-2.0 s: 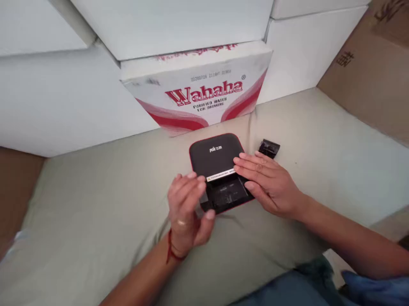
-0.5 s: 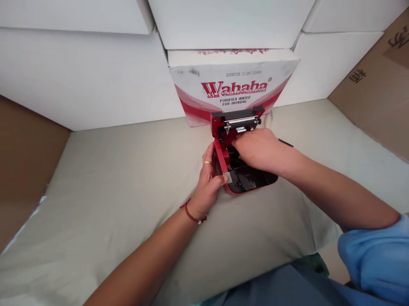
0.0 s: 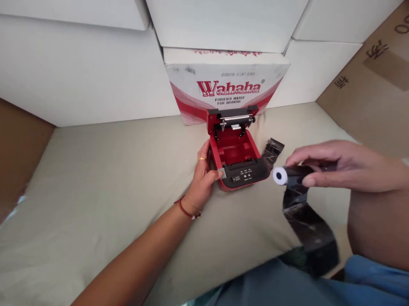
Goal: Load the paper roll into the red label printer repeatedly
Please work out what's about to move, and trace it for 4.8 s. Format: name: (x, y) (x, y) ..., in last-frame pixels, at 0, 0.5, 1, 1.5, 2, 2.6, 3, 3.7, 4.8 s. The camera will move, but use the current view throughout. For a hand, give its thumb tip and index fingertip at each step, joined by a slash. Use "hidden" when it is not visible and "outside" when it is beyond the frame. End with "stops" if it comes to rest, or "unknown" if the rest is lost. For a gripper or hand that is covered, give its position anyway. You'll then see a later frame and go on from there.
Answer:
black paper roll with white core: (295, 178) (276, 191) stops
black paper roll with white core: (275, 147) (275, 147) (282, 149) (247, 151) (256, 168) (232, 148) (235, 154) stops
right hand: (289, 184)/(278, 178) (284, 143)/(281, 145) (277, 150)/(279, 149) (242, 155)/(236, 153) (279, 180)/(269, 174) (234, 148)/(228, 144) (241, 169)/(231, 166) (261, 182)/(248, 172) (253, 134)/(240, 137)

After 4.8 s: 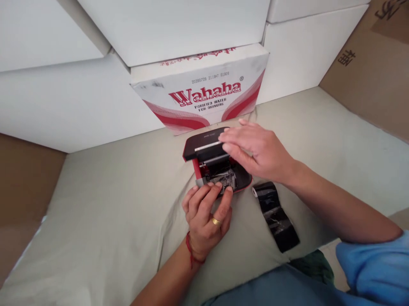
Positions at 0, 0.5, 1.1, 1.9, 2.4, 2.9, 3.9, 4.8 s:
black paper roll with white core: (217, 167) (217, 167) (217, 167) (217, 167) (216, 165) (280, 129) (254, 194) (254, 194)
left hand: (221, 199)/(233, 189) (220, 203)/(233, 193) (191, 205)/(202, 186) (184, 206)/(205, 188) (191, 177)/(180, 201) (178, 174)/(184, 201) (164, 164)/(180, 162) (158, 169)/(176, 159)
right hand: (223, 144)/(215, 146) (236, 177)/(221, 168) (238, 203)/(226, 194) (234, 189)/(226, 188) (215, 157)/(214, 158) (251, 157)/(253, 146) (263, 194)/(254, 192) (269, 191)/(257, 180)

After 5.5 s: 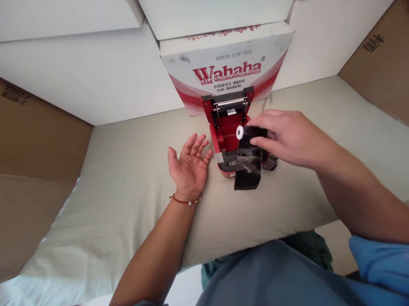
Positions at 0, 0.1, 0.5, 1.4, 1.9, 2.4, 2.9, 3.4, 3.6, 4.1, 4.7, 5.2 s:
black paper roll with white core: (252, 136) (246, 131) (234, 136) (235, 138) (235, 138) (235, 138) (235, 138) (235, 138) (235, 138) (235, 139) (304, 152) (294, 151)
black paper roll with white core: (270, 162) (270, 162) (270, 162) (270, 162) (270, 162) (270, 162) (270, 162) (270, 162) (270, 162) (270, 162) (270, 162) (277, 131)
left hand: (168, 143)/(198, 136) (171, 148)/(196, 138) (238, 172)/(244, 164) (232, 173)/(245, 166) (233, 171)/(245, 166) (232, 173)/(245, 163) (212, 157)/(199, 129) (212, 153)/(193, 130) (216, 153)/(196, 129) (219, 156)/(201, 132) (218, 155)/(208, 135) (219, 154)/(211, 136)
right hand: (254, 137)/(243, 129) (247, 133)/(237, 126) (238, 133)/(231, 134) (256, 166)/(244, 161) (238, 87)/(230, 95) (253, 146)/(238, 144) (250, 169)/(238, 163) (250, 175)/(240, 171) (249, 157)/(238, 157) (238, 132)/(233, 135) (305, 153)/(304, 154) (278, 134)/(276, 128)

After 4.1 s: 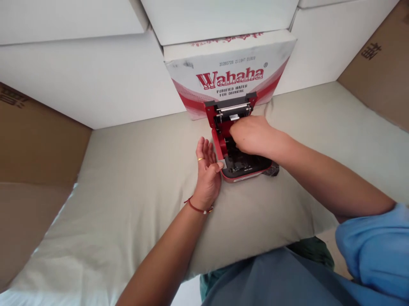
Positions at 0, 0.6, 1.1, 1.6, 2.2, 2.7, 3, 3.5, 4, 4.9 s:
black paper roll with white core: (238, 144) (310, 160) (302, 160) stops
black paper roll with white core: (272, 169) (272, 169) (279, 137) (274, 151) (235, 146) (236, 145) (236, 145) (236, 145) hidden hidden
left hand: (223, 163)/(204, 138) (222, 161)/(211, 141) (222, 161)/(214, 141) (221, 161)/(213, 142) (232, 174)/(236, 160) (238, 182)/(242, 172) (238, 181)/(251, 174) (237, 179)/(254, 174) (235, 179)/(250, 175) (222, 161)/(203, 132)
right hand: (240, 138)/(235, 140) (308, 159)/(306, 159) (279, 139)/(277, 133) (279, 147)/(273, 141) (238, 139)/(229, 137) (256, 179)/(239, 168) (257, 181)/(242, 172) (237, 88)/(233, 92) (260, 148)/(244, 147) (261, 179)/(249, 172)

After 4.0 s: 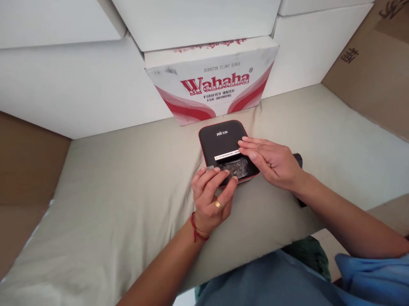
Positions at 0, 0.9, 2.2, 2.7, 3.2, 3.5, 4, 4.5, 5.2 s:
red and black label printer: (227, 153) (226, 155) (227, 150) (228, 149) (229, 149) (230, 147) (229, 145) (222, 145) (222, 145)
black paper roll with white core: (297, 162) (297, 162) (297, 162) (292, 164) (271, 160) (225, 147) (221, 149) stops
black paper roll with white core: hidden hidden (277, 155) (241, 197) stops
left hand: (225, 187)/(239, 182) (211, 169)/(191, 140) (212, 168)/(203, 148) (212, 167)/(204, 148) (215, 167)/(205, 147) (216, 168)/(206, 147) (216, 165)/(205, 146) (211, 172)/(197, 154) (229, 184)/(237, 180)
right hand: (247, 154)/(232, 154) (250, 185)/(238, 180) (273, 158)/(269, 158) (292, 161)/(286, 159) (278, 158)/(273, 146) (230, 146)/(226, 144) (222, 148)/(216, 144) (246, 188)/(226, 174) (244, 101)/(240, 70)

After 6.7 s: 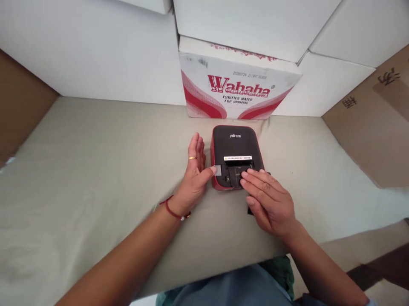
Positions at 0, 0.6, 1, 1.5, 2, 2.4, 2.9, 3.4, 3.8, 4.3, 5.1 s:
black paper roll with white core: hidden (229, 153) (230, 155) (230, 155) (263, 183) (293, 208) stops
black paper roll with white core: (252, 207) (252, 207) (252, 207) (252, 207) (252, 207) (259, 189) (273, 194) (231, 153) stops
left hand: (217, 164)/(197, 133) (220, 166)/(206, 138) (220, 166)/(207, 138) (219, 166)/(211, 142) (202, 165)/(203, 163) (206, 175)/(202, 177) (209, 158)/(195, 180) (230, 195)/(243, 187) (233, 194)/(251, 185) (234, 192)/(253, 179) (235, 188)/(250, 182)
right hand: (248, 197)/(235, 180) (241, 147)/(234, 146) (243, 148)/(236, 147) (241, 152)/(232, 146) unknown

